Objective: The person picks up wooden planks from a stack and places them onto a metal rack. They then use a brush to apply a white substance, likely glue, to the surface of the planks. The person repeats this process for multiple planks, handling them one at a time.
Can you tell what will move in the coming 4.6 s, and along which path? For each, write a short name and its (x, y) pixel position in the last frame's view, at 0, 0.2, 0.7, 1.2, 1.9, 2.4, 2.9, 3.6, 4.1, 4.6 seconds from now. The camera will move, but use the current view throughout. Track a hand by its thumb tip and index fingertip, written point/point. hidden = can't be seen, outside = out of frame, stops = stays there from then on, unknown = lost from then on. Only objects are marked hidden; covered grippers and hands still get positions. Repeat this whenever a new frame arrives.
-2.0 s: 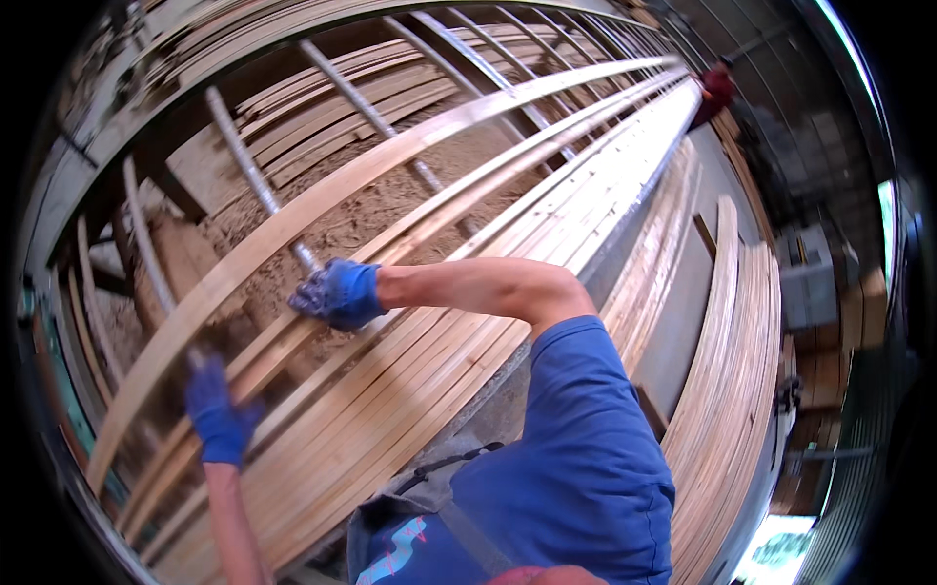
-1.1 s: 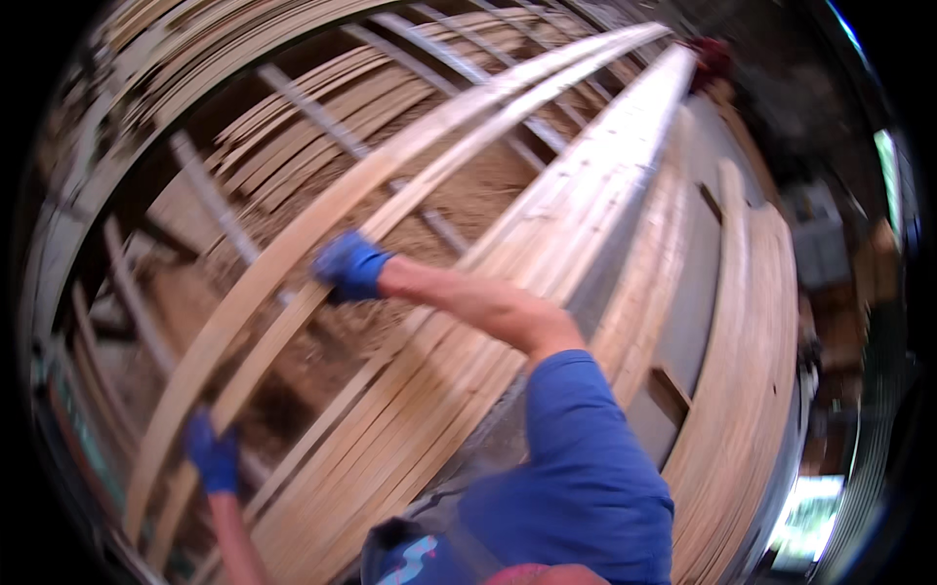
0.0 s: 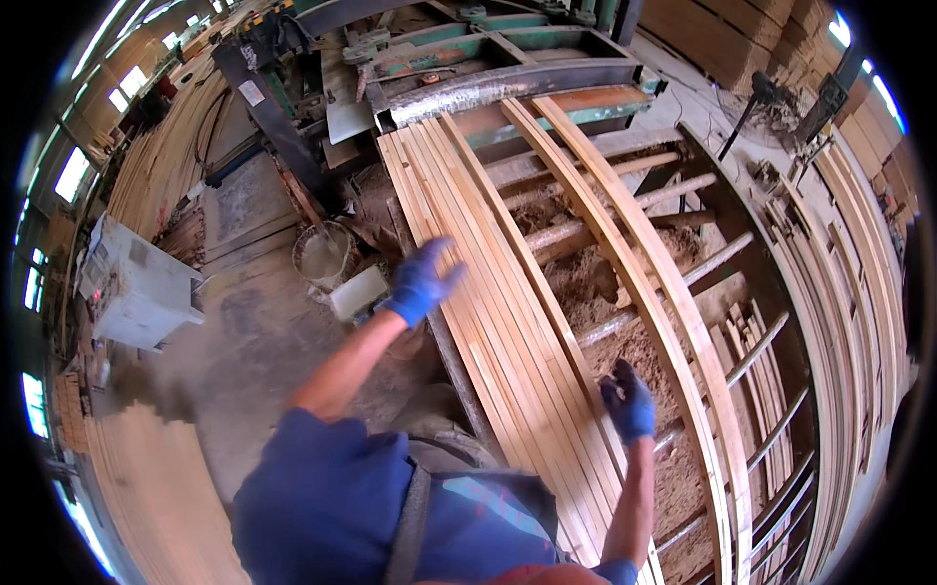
wide row of edge-up wooden slats: (530, 380) (502, 338) (467, 260) (453, 257) (451, 262) (446, 273) (495, 344) (506, 352) (517, 356) (512, 359)
left hand: (457, 268)/(446, 243) (381, 216)/(372, 212) (398, 155)/(404, 167) (402, 158)/(408, 169) (395, 160)/(403, 171) (396, 164)/(378, 173) (468, 242)/(459, 203) (473, 242)/(465, 206) (450, 239)/(450, 212) (307, 431)/(312, 435)
right hand: (605, 379)/(619, 360) (539, 314)/(556, 303) (518, 303)/(519, 300) (551, 299)/(556, 293) (476, 308)/(484, 300) (522, 271)/(534, 264) (536, 305)/(553, 303) (460, 381)/(481, 354) (483, 370)/(509, 346) (547, 331)/(572, 326)

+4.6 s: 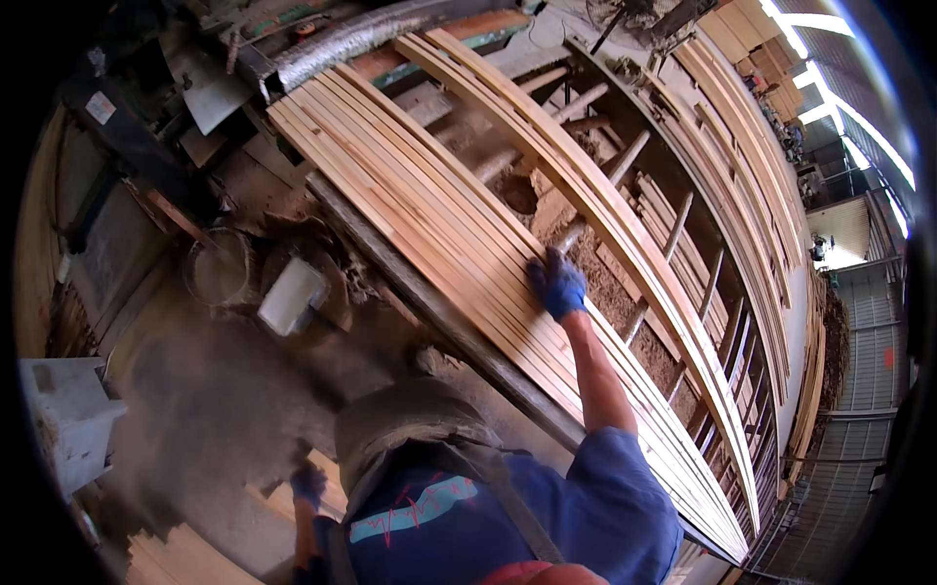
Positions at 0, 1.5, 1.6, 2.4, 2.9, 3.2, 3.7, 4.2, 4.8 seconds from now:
left hand: (311, 466)/(317, 465) (268, 554)/(268, 545) (248, 578)/(248, 572) outside/(184, 579) (164, 568)/(161, 560) (175, 556)/(170, 550) (176, 551)/(176, 552) (186, 576)/(186, 575) outside/(188, 584)
right hand: (532, 263)/(548, 251) (148, 500)/(151, 498) (162, 529)/(164, 528) (142, 551)/(140, 547) (171, 560)/(172, 560) (178, 561)/(180, 562) (177, 558)/(178, 557) (190, 578)/(189, 576) (193, 584)/(194, 580)

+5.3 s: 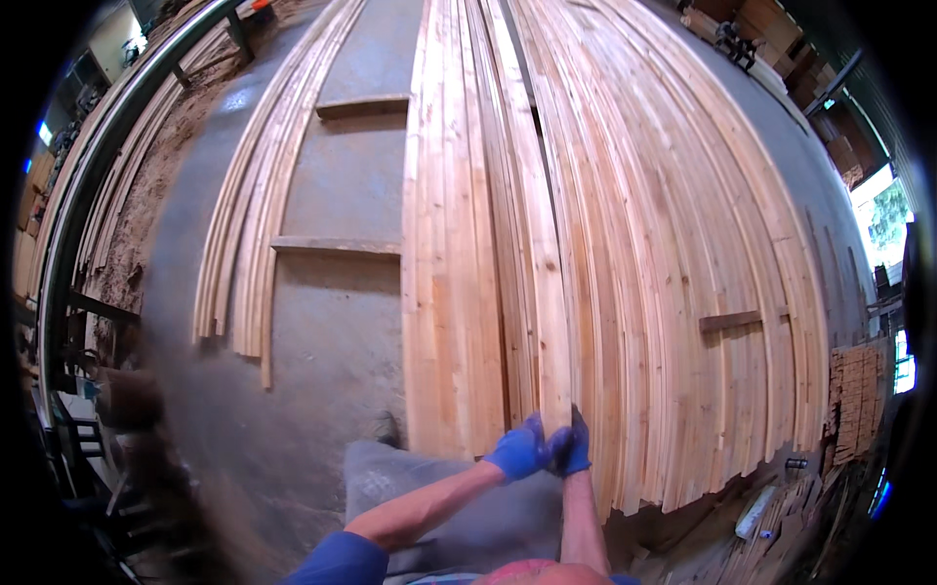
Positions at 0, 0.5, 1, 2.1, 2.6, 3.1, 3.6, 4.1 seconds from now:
thick bundle of long wooden planks: (539, 219) (369, 201) (183, 158) (100, 210) (75, 215) (48, 241) (62, 203) (67, 214)
left hand: (564, 435)/(546, 419) (367, 388)/(389, 377) (178, 331)/(211, 345) (58, 371)/(71, 366) (41, 308)/(42, 307) unknown
right hand: (570, 412)/(558, 406) (407, 440)/(388, 432) (204, 386)/(208, 402) (124, 207)/(126, 223) (82, 202)/(79, 216) (44, 254)/(48, 263) (44, 242)/(48, 247) (48, 245)/(51, 251)

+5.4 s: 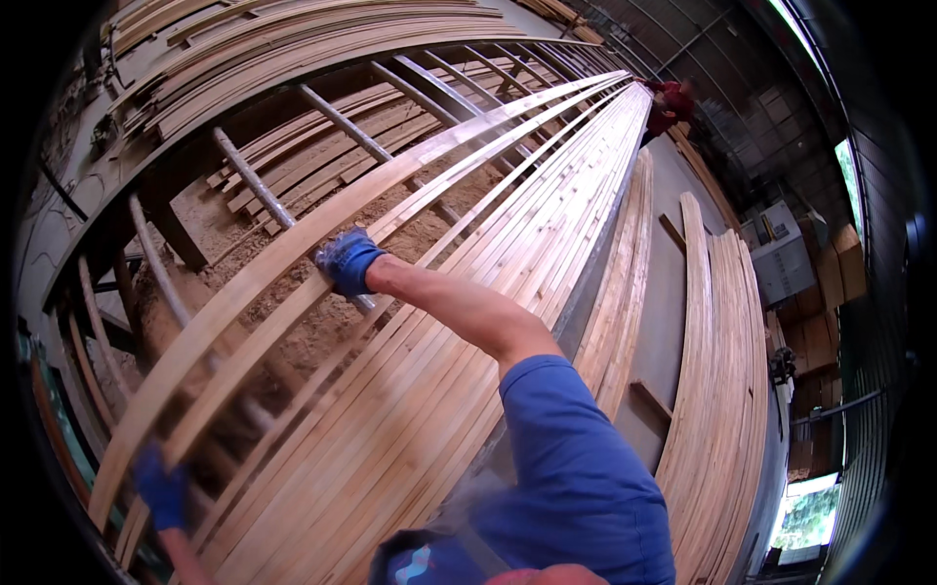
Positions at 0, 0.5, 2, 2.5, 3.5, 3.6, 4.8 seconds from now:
narrow bundle of long wooden planks: (398, 216) (383, 266) (189, 439) stops
wide row of edge-up wooden slats: (432, 358) (432, 358) (424, 463) (344, 464) (306, 499) (302, 495) (268, 497)
thick bundle of long wooden planks: (395, 329) (395, 329) (357, 395) (308, 380) (256, 440) (254, 440) hidden
left hand: (189, 505)/(162, 478) (186, 534)/(167, 515) (282, 506)/(244, 507) (384, 572)/(360, 584) (252, 564)/(221, 580) (251, 564)/(220, 580) (386, 584)/outside
right hand: (337, 313)/(329, 297) (335, 331)/(333, 323) (374, 358)/(365, 337) (358, 338)/(368, 327) (249, 507)/(238, 479) (249, 504)/(240, 478) (255, 500)/(230, 483)

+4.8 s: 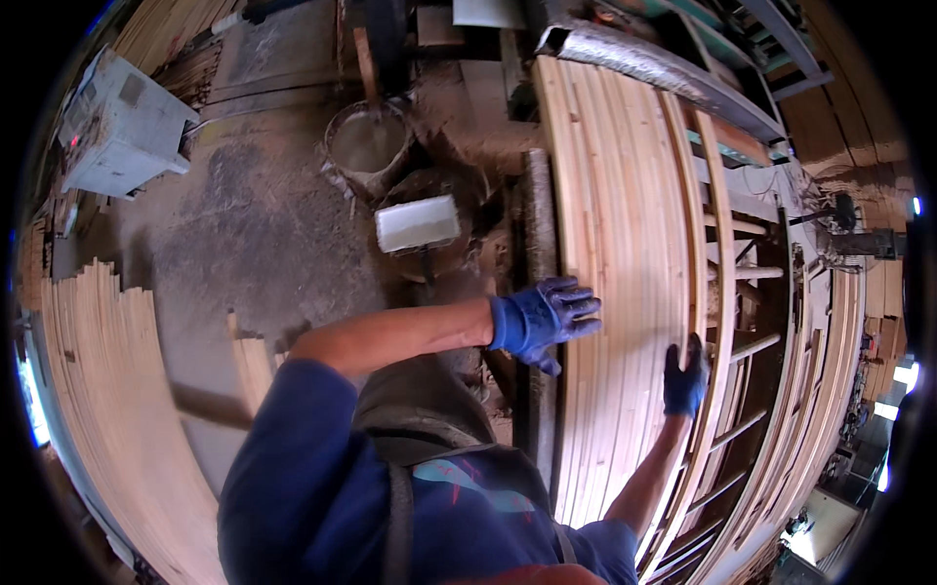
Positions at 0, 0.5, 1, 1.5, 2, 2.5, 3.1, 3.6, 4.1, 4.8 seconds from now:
wide row of edge-up wooden slats: (622, 314) (610, 247) stops
white and teal glue applicator: (417, 225) (421, 232) (473, 213) (699, 486) (717, 195) (700, 120) (675, 142) (670, 182) (636, 49) (630, 57)
left hand: (557, 366)/(597, 322) (321, 353)/(318, 359) (329, 345)/(329, 340) (406, 263)/(407, 268) (478, 126)/(486, 144) (578, 150)/(573, 150) (586, 144)/(586, 146) (579, 133)/(581, 135) (591, 132)/(593, 133) (583, 128)/(588, 124)
right hand: (675, 347)/(689, 338) (414, 264)/(424, 261) (469, 274)/(477, 264) (669, 495)/(665, 494) (704, 226)/(700, 219) (688, 150)/(690, 153) (677, 209)/(676, 200) (667, 261)/(666, 248) (634, 89)/(641, 106) (622, 95)/(626, 110)

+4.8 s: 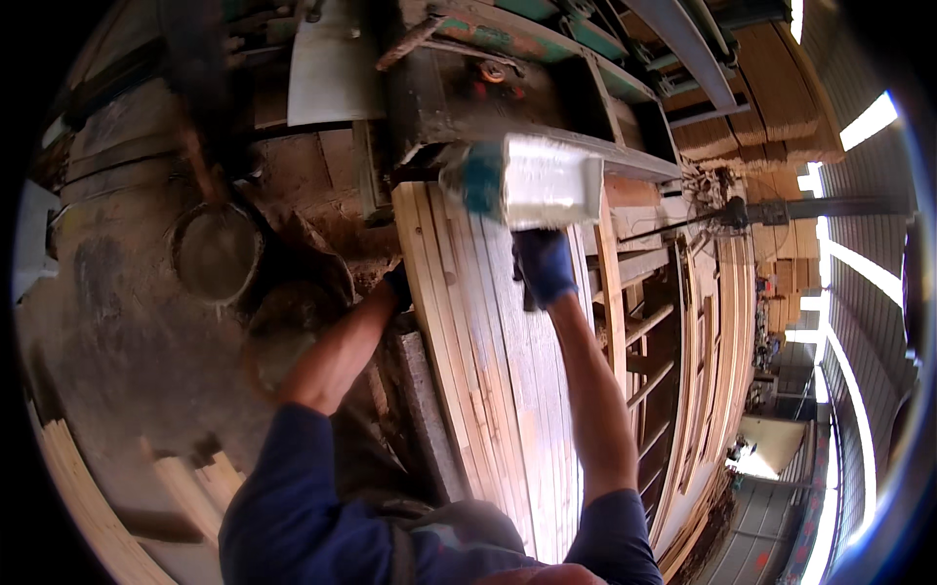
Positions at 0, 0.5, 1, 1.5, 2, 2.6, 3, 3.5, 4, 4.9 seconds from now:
white and teal glue applicator: (534, 183) (549, 416) (485, 204) (471, 163) (548, 256) (562, 255) (538, 170) (536, 518) (529, 500) (564, 537)
left hand: (461, 262)/(464, 242) (368, 224)/(426, 237) (376, 224)/(430, 230) (356, 231)/(421, 240) (363, 225)/(424, 232) (386, 234)/(418, 237) (381, 232)/(409, 239) (298, 300)/(343, 289) (281, 444)/(288, 448) (380, 478)/(381, 459)
right hand: (514, 222)/(516, 241) (543, 446)/(539, 422) (471, 253)/(475, 268) (454, 234)/(445, 241) (542, 298)/(534, 302) (549, 288)/(548, 294) (518, 214)/(514, 236) (530, 544)/(526, 534) (525, 531)/(523, 527) (559, 555)/(559, 545)

